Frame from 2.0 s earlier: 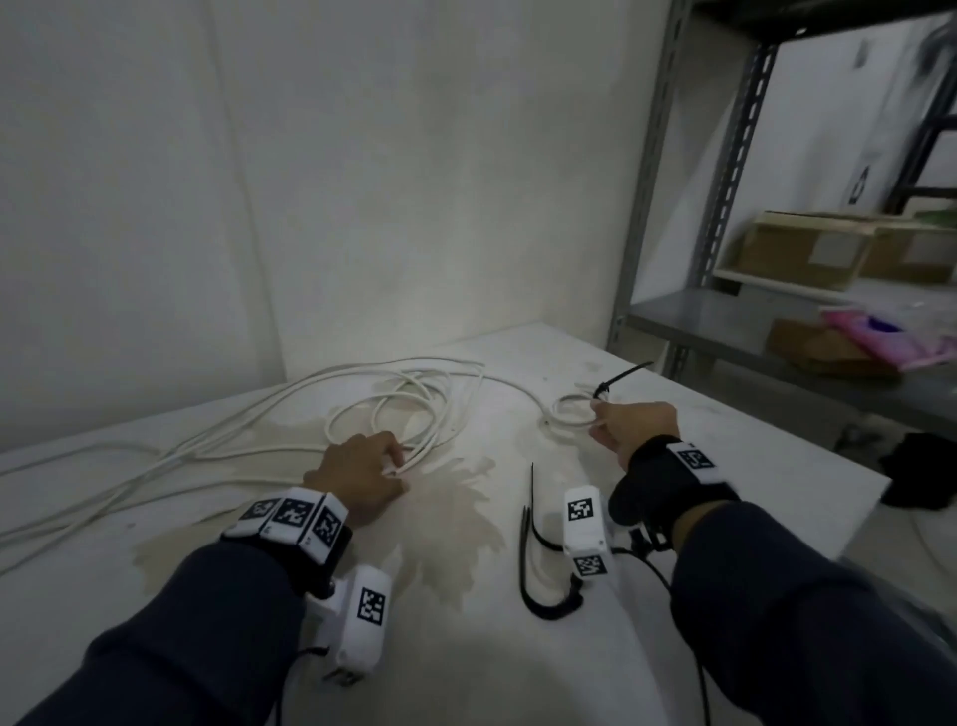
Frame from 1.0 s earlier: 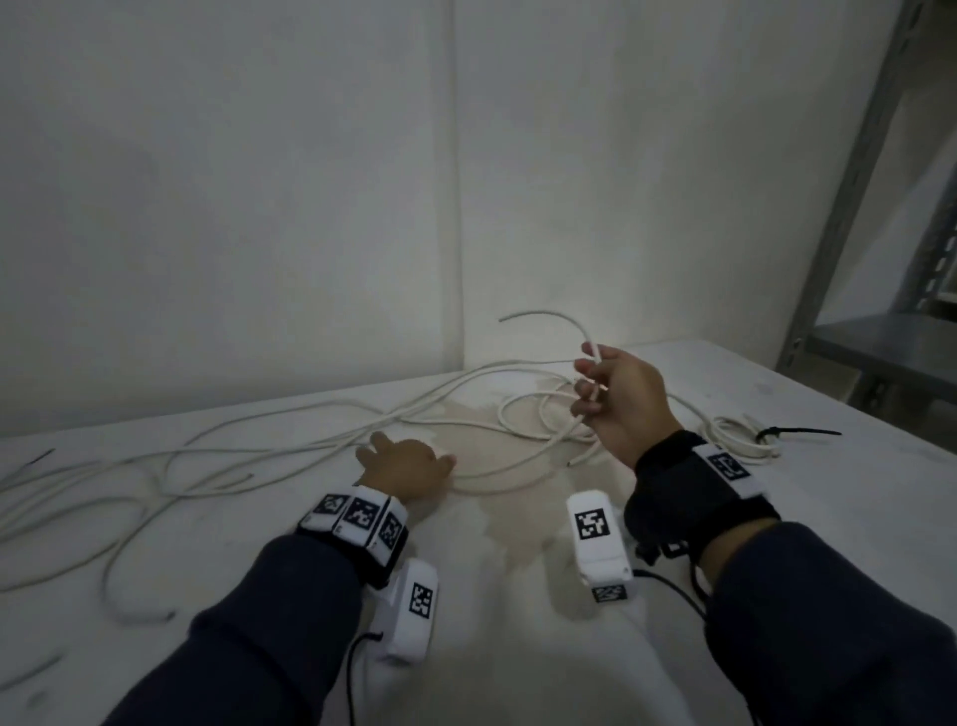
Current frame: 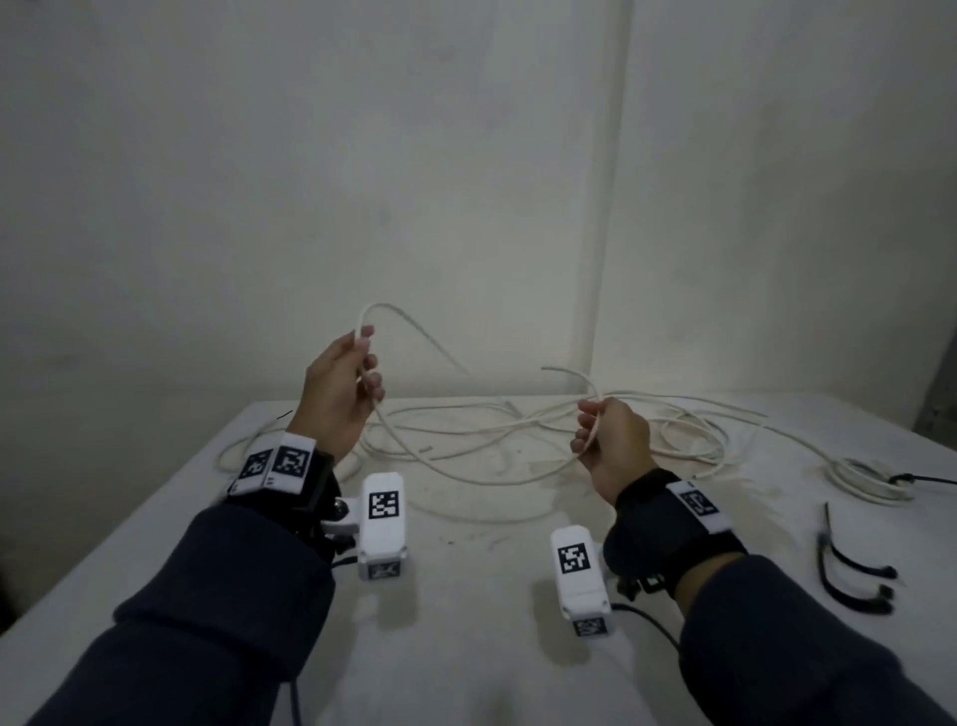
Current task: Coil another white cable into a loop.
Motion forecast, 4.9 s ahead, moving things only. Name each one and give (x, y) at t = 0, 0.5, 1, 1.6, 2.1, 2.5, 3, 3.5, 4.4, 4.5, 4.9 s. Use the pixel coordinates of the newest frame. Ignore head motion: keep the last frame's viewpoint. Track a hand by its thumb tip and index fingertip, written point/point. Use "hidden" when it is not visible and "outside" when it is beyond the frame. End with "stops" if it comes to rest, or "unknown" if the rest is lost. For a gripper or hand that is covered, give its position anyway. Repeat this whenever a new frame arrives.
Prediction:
white cable: (434, 467) (436, 511) (431, 447) (438, 481) (445, 491) (450, 510) (470, 516) (488, 473) (480, 466) (478, 460) (494, 463)
left hand: (368, 343)/(378, 338) (407, 394)/(423, 369) (378, 353)/(375, 329) (466, 479)/(469, 511) (430, 468)/(424, 448) (429, 452)/(429, 440) (493, 489)/(495, 480) (473, 465)/(489, 471) (471, 463)/(474, 471) (469, 456)/(476, 467) (457, 451)/(479, 463)
right hand: (592, 417)/(577, 410) (585, 437)/(579, 439) (597, 433)/(593, 433) (584, 471)/(591, 459) (523, 484)/(517, 458) (529, 446)/(517, 443) (499, 487)/(510, 462) (479, 482)/(481, 464) (493, 463)/(489, 457) (495, 451)/(482, 456) (526, 431)/(504, 462)

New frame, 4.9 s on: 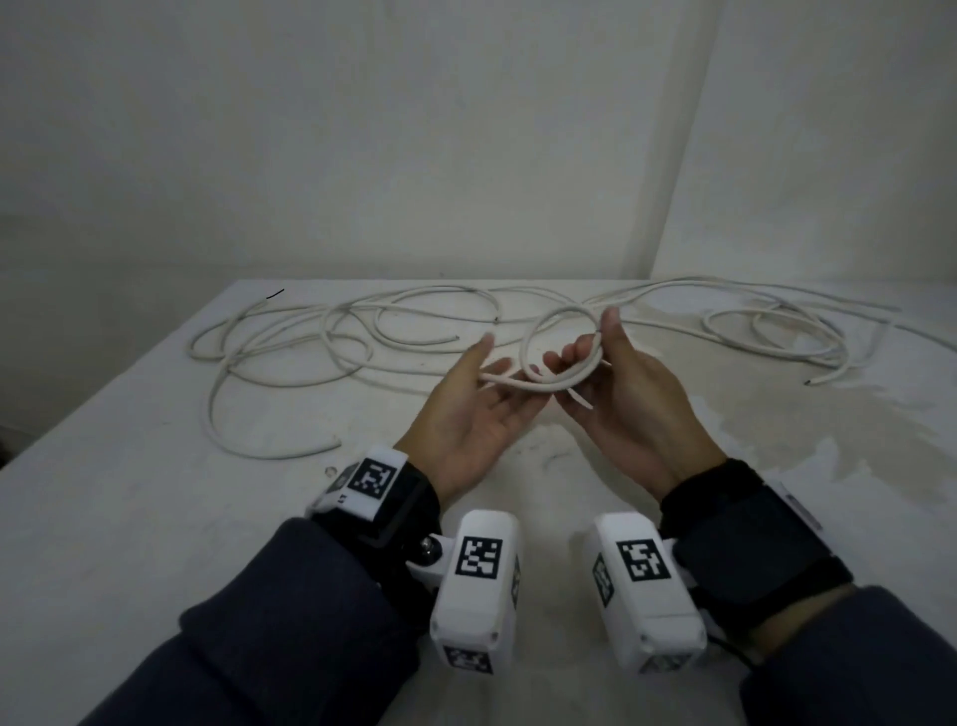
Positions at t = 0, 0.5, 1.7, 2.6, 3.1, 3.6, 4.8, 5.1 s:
white cable: (556, 353) (551, 402) (545, 410) (537, 388) (582, 351) (586, 360) (558, 398) (554, 398)
left hand: (503, 336)/(532, 354) (501, 336)/(488, 298) (548, 358)/(528, 373) (532, 326)/(525, 344) (500, 352)/(504, 382) (515, 348)/(520, 341) (531, 355)/(565, 333) (527, 359)/(566, 329)
right hand: (608, 307)/(576, 352) (589, 324)/(604, 372) (549, 377)/(550, 362) (544, 351)/(551, 386) (631, 299)/(624, 318) (630, 306)/(620, 329) (570, 343)/(558, 374) (564, 352)/(573, 354)

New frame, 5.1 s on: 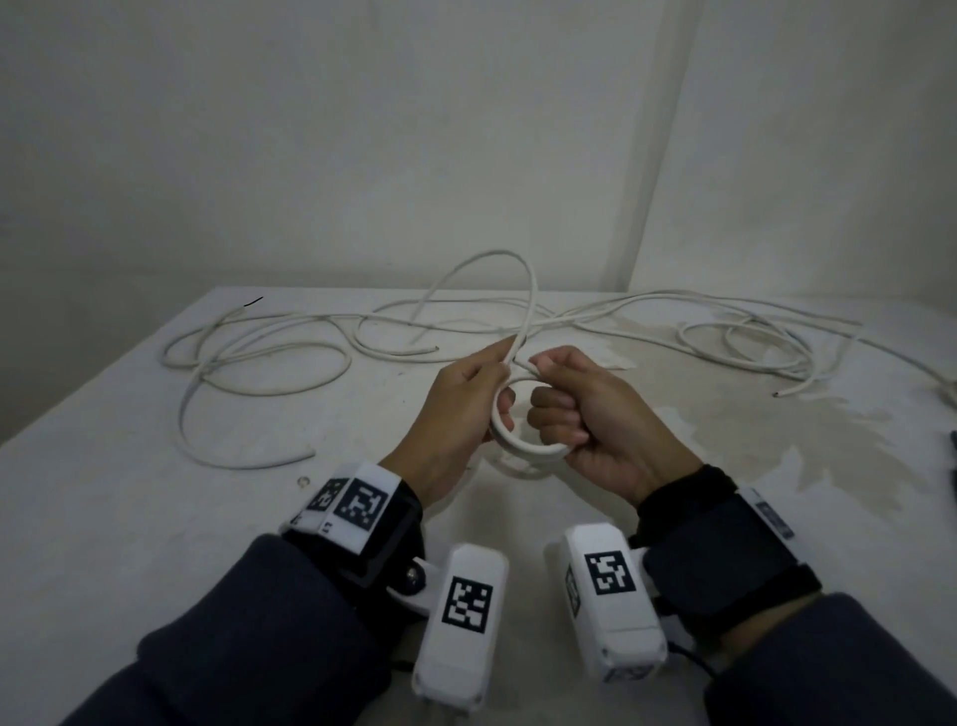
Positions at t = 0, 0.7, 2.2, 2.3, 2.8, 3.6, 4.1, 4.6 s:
white cable: (529, 409) (524, 412) (497, 382) (499, 376) (558, 315) (528, 366) (524, 385) (525, 398)
left hand: (502, 370)/(541, 340) (528, 358)/(546, 354) (474, 301)/(482, 345) (478, 302)/(487, 342) (549, 393)/(571, 461) (479, 324)/(506, 317) (481, 353)/(515, 317) (517, 370)/(532, 354)
right hand: (539, 363)/(547, 365) (521, 367)/(542, 333) (524, 354)/(488, 386) (527, 343)/(513, 377) (612, 295)/(601, 318) (570, 333)/(560, 323) (550, 346)/(542, 341) (535, 370)/(529, 357)

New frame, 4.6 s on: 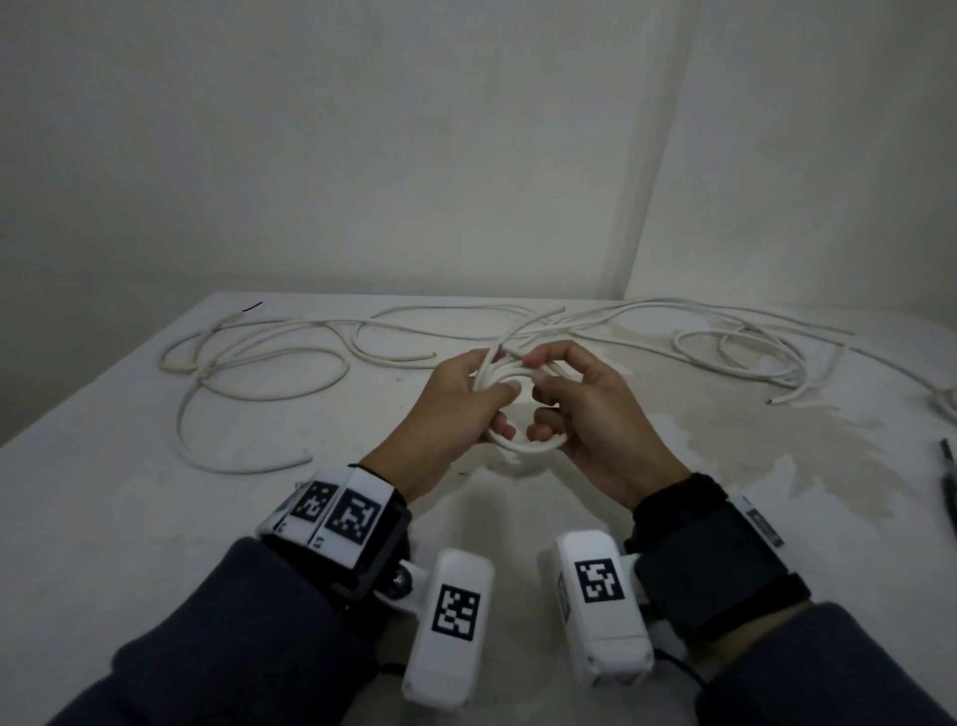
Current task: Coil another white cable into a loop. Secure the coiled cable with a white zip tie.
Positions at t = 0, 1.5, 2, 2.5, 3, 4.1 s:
white cable: (522, 404) (510, 419) (520, 422) (510, 431) (513, 434) (596, 467)
left hand: (514, 377)/(528, 361) (491, 356)/(510, 369) (499, 377)/(518, 376) (495, 374)/(506, 383) (488, 394)/(489, 398) (585, 414)/(574, 421)
right hand: (532, 376)/(526, 364) (521, 368)/(538, 383) (538, 377)/(545, 377) (526, 379)/(552, 394) (515, 410)/(528, 408) (856, 454)/(859, 451)

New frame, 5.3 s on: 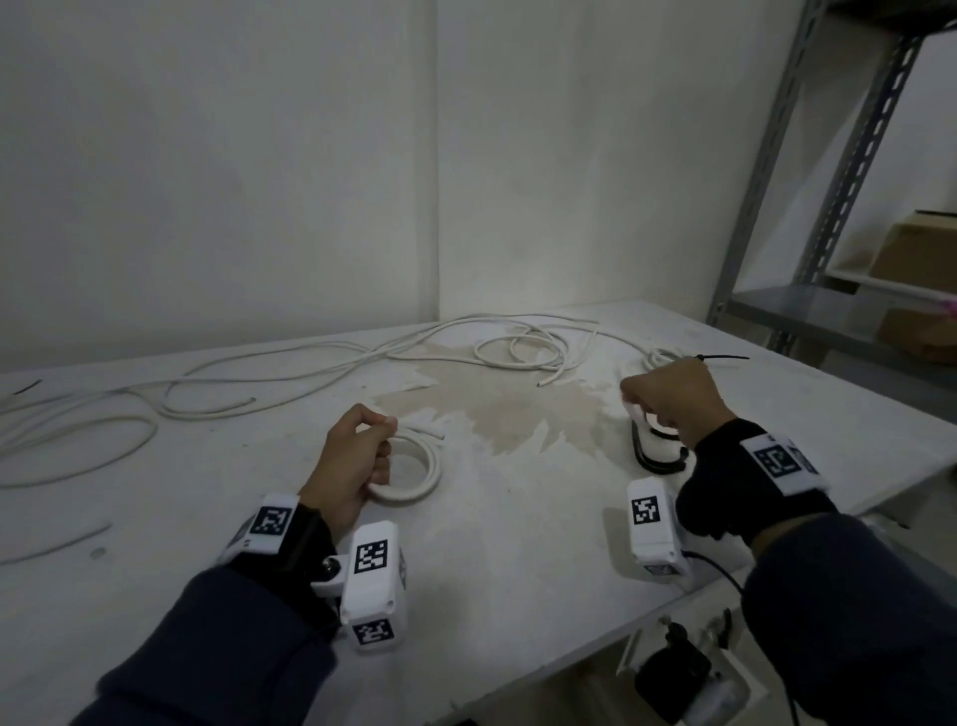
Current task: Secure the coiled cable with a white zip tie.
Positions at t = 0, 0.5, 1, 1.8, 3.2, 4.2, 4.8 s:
white cable: (404, 466) (310, 468) (317, 456) (339, 453) (324, 455) stops
white zip tie: hidden (361, 351) (326, 382) (336, 412) (325, 383) (319, 394) (331, 394)
left hand: (393, 423)/(380, 431) (296, 426)/(288, 428) (305, 410)/(291, 421) (320, 411)/(315, 415) (297, 412)/(326, 413) (306, 417)/(316, 428) (308, 406)/(325, 404)
right hand: (634, 397)/(650, 394) (380, 378)/(375, 383) (341, 395)/(337, 397) (323, 438)/(336, 416) (318, 430)/(327, 416) (311, 434)/(319, 422) (307, 429)/(306, 408)

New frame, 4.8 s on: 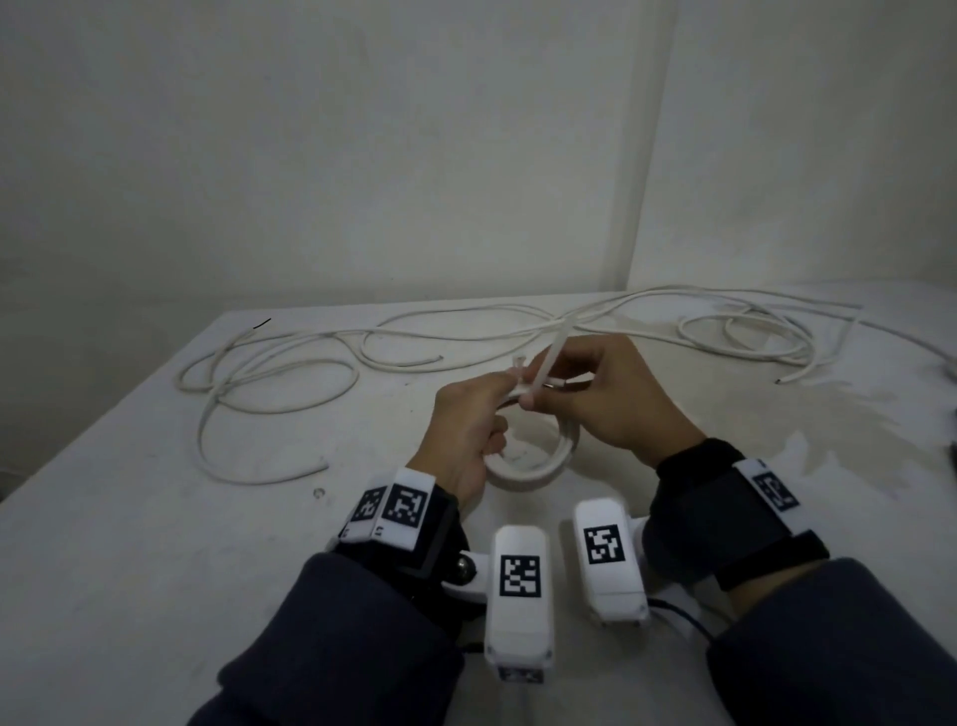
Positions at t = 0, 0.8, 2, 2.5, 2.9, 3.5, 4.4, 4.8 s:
white cable: (532, 439) (526, 438) (534, 442) (531, 443) (532, 444) (550, 454) (553, 457) (589, 448)
white zip tie: (544, 364) (521, 371) (539, 378) (534, 377) (540, 383) (554, 394) (573, 371) (608, 381)
left hand: (515, 373)/(531, 374) (511, 364)/(519, 351) (526, 364)/(538, 346) (518, 365)/(529, 348) (531, 369)/(546, 350) (550, 382)/(568, 385) (570, 390)/(574, 406) (611, 396)/(609, 406)
right hand: (518, 401)/(521, 376) (522, 372)/(515, 342) (535, 366)/(529, 355) (535, 388)/(527, 352) (538, 385)/(539, 369) (557, 355)/(545, 355) (579, 332)/(567, 334) (613, 353)/(609, 356)

